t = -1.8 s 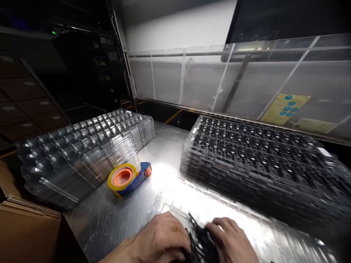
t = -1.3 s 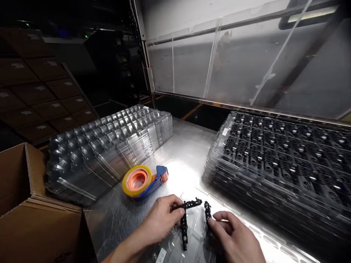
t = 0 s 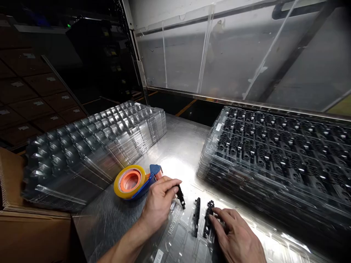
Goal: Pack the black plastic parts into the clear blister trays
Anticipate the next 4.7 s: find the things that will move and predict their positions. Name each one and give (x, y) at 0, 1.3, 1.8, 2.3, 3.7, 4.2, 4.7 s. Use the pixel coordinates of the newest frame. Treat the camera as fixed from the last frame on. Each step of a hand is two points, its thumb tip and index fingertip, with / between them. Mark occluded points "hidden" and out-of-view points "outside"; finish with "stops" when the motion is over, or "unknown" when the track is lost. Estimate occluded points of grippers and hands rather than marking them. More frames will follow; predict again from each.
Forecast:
black plastic part: (180, 196) (194, 205) stops
black plastic part: hidden hidden hidden (223, 223) (263, 241) hidden hidden
black plastic part: hidden hidden outside (252, 242) stops
black plastic part: hidden hidden hidden hidden outside (286, 262) (286, 262)
left hand: (179, 190)/(185, 184) outside outside (205, 224)/(223, 230) (241, 238)/(242, 236) unknown

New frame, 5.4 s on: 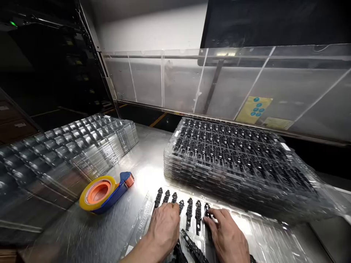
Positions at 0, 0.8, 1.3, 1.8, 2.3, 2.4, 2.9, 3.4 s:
black plastic part: (181, 207) (184, 200) (184, 207) stops
black plastic part: (207, 218) (212, 213) stops
black plastic part: hidden outside (218, 253) (215, 218) (217, 215) (218, 215) (216, 217) (213, 213)
black plastic part: hidden hidden hidden (230, 232) (233, 230) (233, 229) (230, 226) (224, 222)
left hand: (175, 217)/(177, 216) (184, 211)/(189, 213) outside/(218, 255) (207, 221)/(212, 226) (224, 238)/(221, 233) (218, 233)/(219, 233) (213, 230)/(217, 228) (210, 226)/(214, 227)

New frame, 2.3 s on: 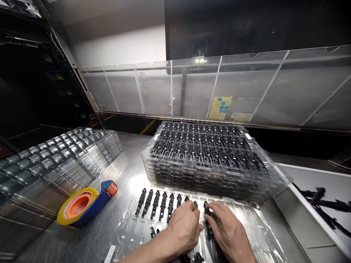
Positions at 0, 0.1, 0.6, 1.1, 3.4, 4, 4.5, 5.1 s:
black plastic part: (208, 218) (208, 217) (205, 215) (200, 212) (206, 229) (206, 229) (206, 229) hidden
black plastic part: hidden hidden hidden hidden (218, 231) (214, 208) (222, 219) (222, 211)
left hand: (200, 227)/(199, 223) (195, 223)/(197, 224) (191, 222)/(195, 219) (189, 218)/(193, 219) (211, 210)/(218, 215) (212, 219)/(214, 225) (216, 221)/(221, 229) (234, 243)/(224, 226)

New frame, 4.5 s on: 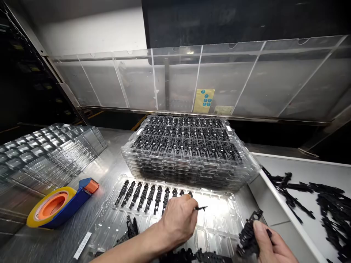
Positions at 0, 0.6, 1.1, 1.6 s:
black plastic part: (199, 208) (199, 201) hidden hidden
black plastic part: hidden (228, 225) (215, 217) (214, 206)
left hand: (193, 211)/(197, 218) (207, 229)/(200, 214) (205, 212)/(203, 218) (195, 212)/(196, 217)

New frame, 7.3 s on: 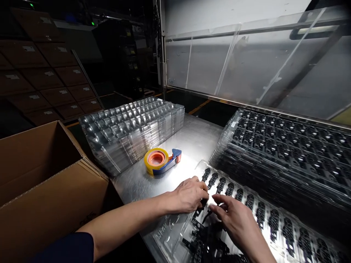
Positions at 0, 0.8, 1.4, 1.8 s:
black plastic part: (211, 212) (204, 204) (205, 211) (205, 211)
left hand: (203, 207)/(206, 204) (210, 242)/(200, 230) outside/(237, 260) outside
right hand: (213, 202)/(211, 199) (225, 243)/(221, 235) unknown

